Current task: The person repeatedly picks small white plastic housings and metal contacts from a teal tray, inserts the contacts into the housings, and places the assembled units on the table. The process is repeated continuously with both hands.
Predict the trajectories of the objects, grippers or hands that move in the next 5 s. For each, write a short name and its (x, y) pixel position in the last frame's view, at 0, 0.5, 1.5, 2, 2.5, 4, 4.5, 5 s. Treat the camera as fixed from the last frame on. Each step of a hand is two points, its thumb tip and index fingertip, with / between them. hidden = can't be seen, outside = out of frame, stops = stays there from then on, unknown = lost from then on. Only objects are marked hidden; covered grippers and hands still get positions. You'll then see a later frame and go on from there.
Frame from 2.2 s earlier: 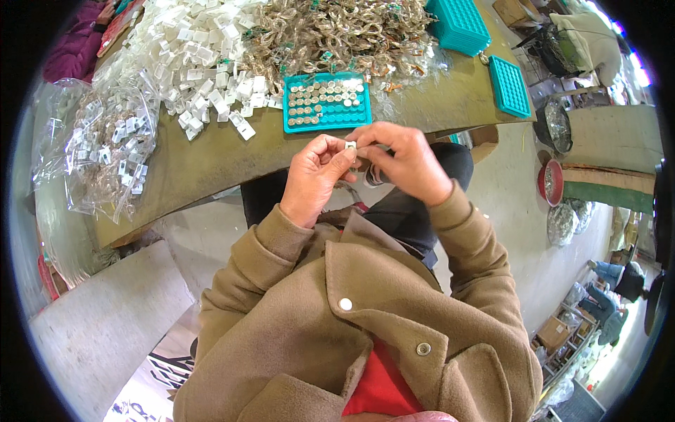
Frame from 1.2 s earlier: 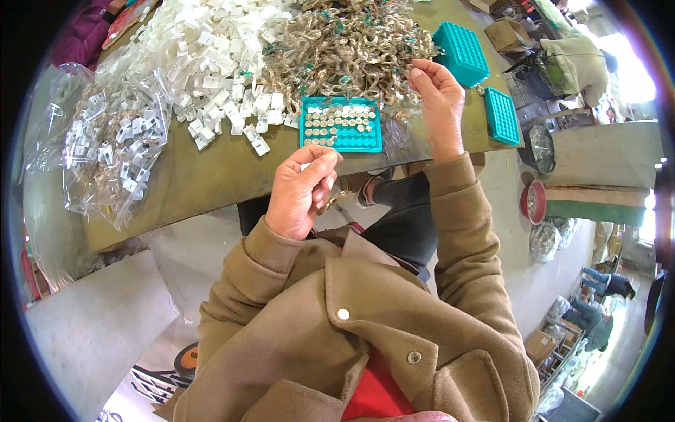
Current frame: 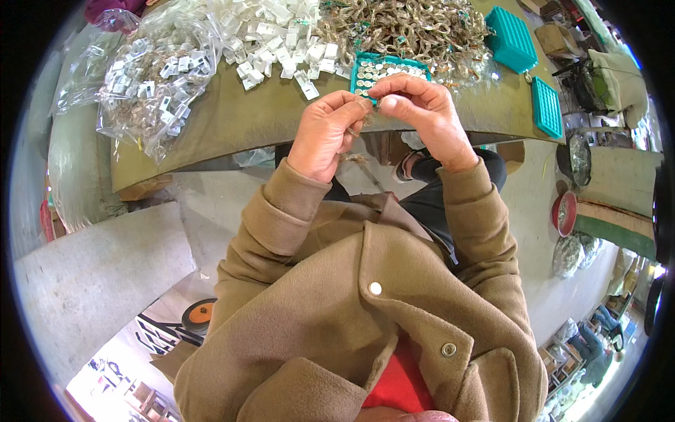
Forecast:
assembled white battery case with LED wire: (353, 153) (356, 170) (306, 152) (285, 145) (324, 144) (331, 155) (338, 163) (332, 165)
coiled LED wire with green circuit board: (365, 109) (366, 131) (353, 120) (359, 136) (368, 138) (380, 147) (375, 140) (361, 119)
white hinged plastic battery case: (306, 85) (306, 85) (306, 85) (297, 87) (338, 102) (342, 97) (338, 100) (336, 93)
left hand: (363, 101)/(365, 107) (359, 108)/(365, 113) (314, 96)/(305, 102) (291, 93)/(291, 98) (335, 105)/(341, 104) (339, 102)/(343, 97) (329, 100)/(340, 98) (329, 97)/(337, 98)
right hand: (385, 100)/(374, 92) (387, 106)/(377, 91) (369, 105)/(372, 104) (355, 113)/(361, 113) (359, 112)/(364, 109) (369, 118)/(364, 106) (366, 112)/(371, 103) (411, 102)/(413, 100)

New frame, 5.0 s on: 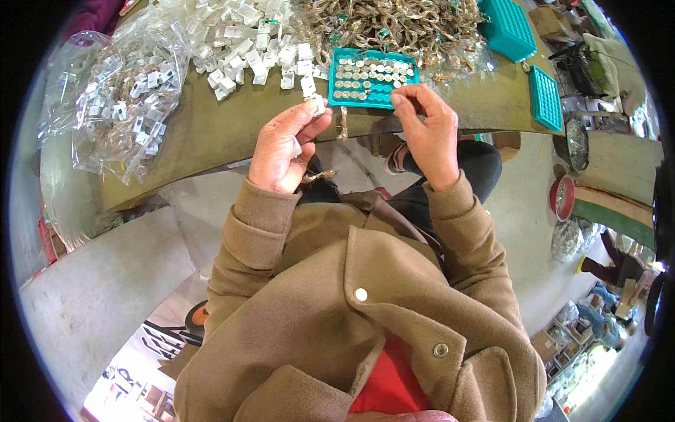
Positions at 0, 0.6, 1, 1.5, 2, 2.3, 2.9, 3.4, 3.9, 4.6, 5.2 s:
assembled white battery case with LED wire: (314, 175) (314, 170) (296, 153) (276, 135) (265, 121) (266, 124) (262, 133) hidden hidden hidden hidden
coiled LED wire with green circuit board: (343, 123) (356, 149) (338, 142) (320, 135) hidden hidden hidden hidden hidden hidden hidden
white hinged plastic battery case: (313, 97) (332, 113) (319, 99) (305, 84) (296, 68) (295, 72) (281, 79) hidden hidden (251, 75) (269, 91)
left hand: (305, 102)/(316, 101) (330, 124)/(339, 120) (316, 124)/(325, 112) (293, 97)/(304, 89) (286, 79)/(294, 75) (285, 80)/(296, 76) (273, 93)/(286, 86) (284, 127)/(297, 96) (283, 106)/(288, 88) (243, 85)/(254, 80) (260, 99)/(272, 95)
right hand: (396, 101)/(398, 99) (367, 98)/(366, 92) (374, 103)/(374, 100) (335, 95)/(345, 97) (332, 96)/(338, 92) (337, 91)/(344, 85) (328, 102)/(333, 98) (316, 120)/(330, 110) (313, 113)/(320, 104) (306, 103)/(311, 97) (314, 92)/(321, 86)

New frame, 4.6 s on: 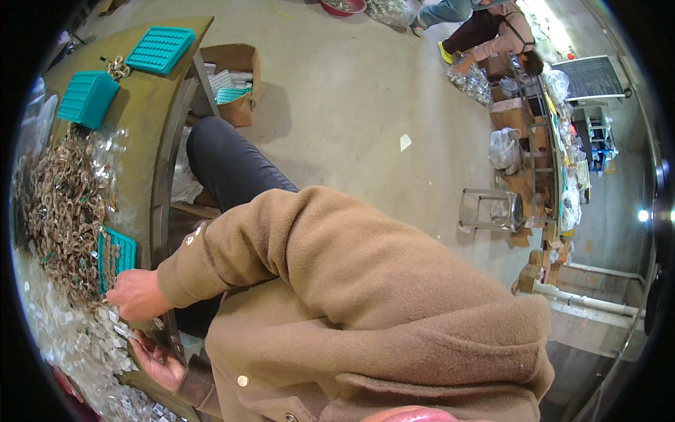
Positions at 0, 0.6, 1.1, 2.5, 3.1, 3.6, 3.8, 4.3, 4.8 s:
assembled white battery case with LED wire: hidden hidden hidden hidden (178, 336) (208, 315) (189, 320) (205, 297) (198, 283)
coiled LED wire with green circuit board: hidden hidden hidden hidden (167, 308) (175, 304) (175, 293) (194, 272) (199, 268)
white hinged plastic battery case: (125, 332) (135, 327) hidden (128, 336) (142, 317) (148, 307) (154, 295) (172, 263) (173, 255)
left hand: (131, 343)/(129, 330) (139, 338)/(139, 324) (149, 337)/(141, 324) (154, 343)/(131, 336) (148, 328)/(148, 311) (147, 317)/(148, 303) (152, 305)/(164, 291) (170, 271)/(174, 256) (164, 262)/(180, 249)
right hand: (139, 314)/(135, 307) (131, 306)/(127, 300) (139, 332)/(134, 331) (137, 340)/(132, 329) (132, 319)/(136, 326) (159, 317)/(140, 314) (160, 292)/(141, 299) (157, 209)/(142, 201) (160, 188)/(149, 192)

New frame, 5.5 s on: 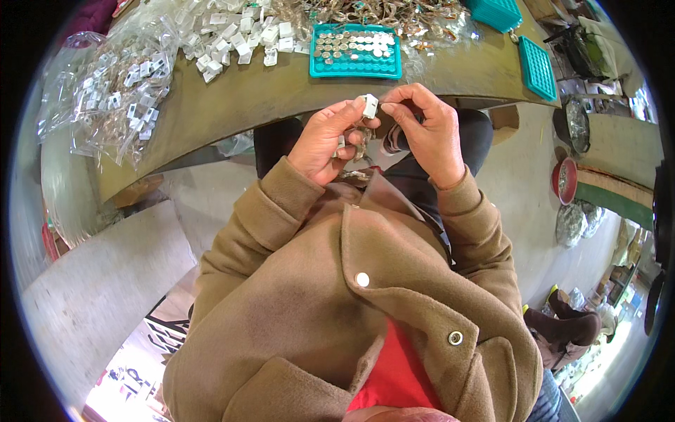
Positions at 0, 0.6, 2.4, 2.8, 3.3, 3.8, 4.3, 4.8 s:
coiled LED wire with green circuit board: hidden hidden hidden (262, 7) (256, 35) (294, 79) (299, 94) (300, 113)
left hand: (357, 98)/(375, 107) (345, 100)/(359, 112) (103, 59)/(106, 51) (225, 67)/(238, 53) (248, 52)/(246, 32) (291, 70)/(293, 70) (302, 84)/(303, 82) (260, 54)/(248, 48)
right hand: (392, 103)/(391, 102) (373, 112)/(373, 111) (304, 12)/(305, 12) (259, 7)/outside (257, 14)/(265, 16) (290, 57)/(295, 59) (318, 57)/(320, 54) (294, 83)/(299, 81)

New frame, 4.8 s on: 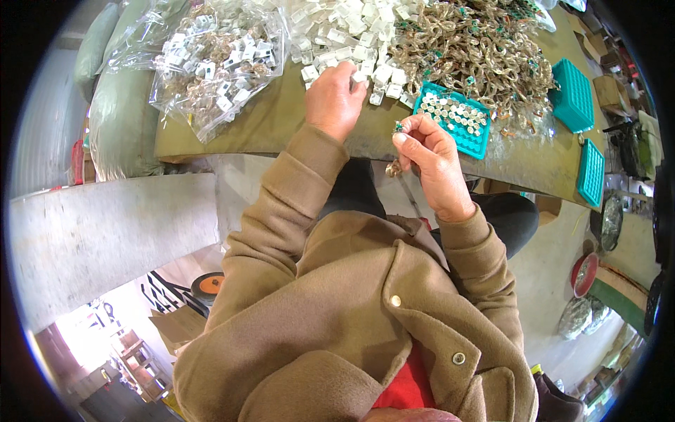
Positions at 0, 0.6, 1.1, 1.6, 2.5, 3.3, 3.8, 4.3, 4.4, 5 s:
coiled LED wire with green circuit board: (394, 165) (396, 165) (390, 172) (397, 180) (415, 150) (397, 155) (406, 161) (416, 167) stops
white hinged plastic battery case: (359, 77) (374, 109) (383, 112) (391, 121) (376, 119) (384, 118) (406, 134) (406, 125) stops
left hand: (365, 86)/(355, 75) (372, 125)/(374, 108) (379, 128)/(381, 107) (380, 133)/(384, 112) (371, 122)/(381, 119) (376, 124)/(384, 123) (403, 144)/(409, 142) (398, 135)/(408, 131) (399, 134)/(409, 131) (406, 135)/(415, 132)
right hand: (398, 135)/(402, 135) (400, 120)/(400, 122) (400, 132)/(398, 134) (400, 137)/(398, 138) (403, 142)/(403, 131) (435, 155)/(441, 143) (450, 129)/(457, 127) (458, 126)/(459, 123) (459, 122)/(458, 118) (446, 129)/(452, 124)

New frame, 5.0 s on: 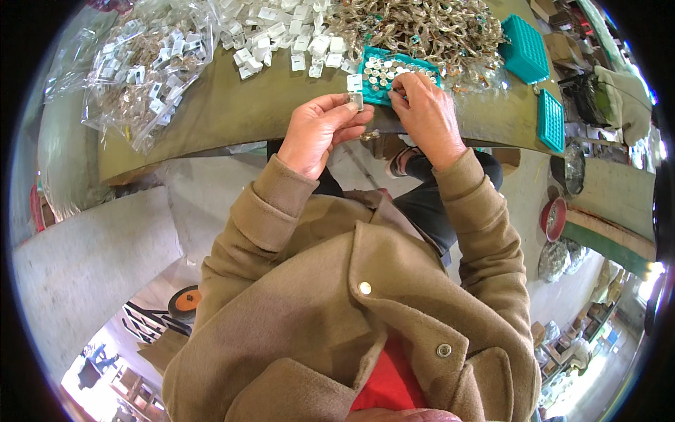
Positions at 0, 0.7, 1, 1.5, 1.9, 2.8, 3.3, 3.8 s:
white hinged plastic battery case: (355, 92) (358, 100) (350, 97) (348, 91) (356, 94) (363, 88) (366, 104) (369, 113)
left hand: (351, 104)/(360, 99) (356, 115)/(361, 107) (343, 102)/(353, 104) (345, 103)/(354, 100) (354, 109)/(363, 106) (353, 105)/(366, 102) (347, 107)/(360, 109) (350, 105)/(365, 121)
right hand: (394, 92)/(400, 86) (370, 115)/(366, 111) (388, 88)/(383, 83) (381, 91)/(378, 85) (370, 101)/(369, 93) (367, 92)/(362, 96) (370, 95)/(350, 94) (370, 130)/(363, 99)

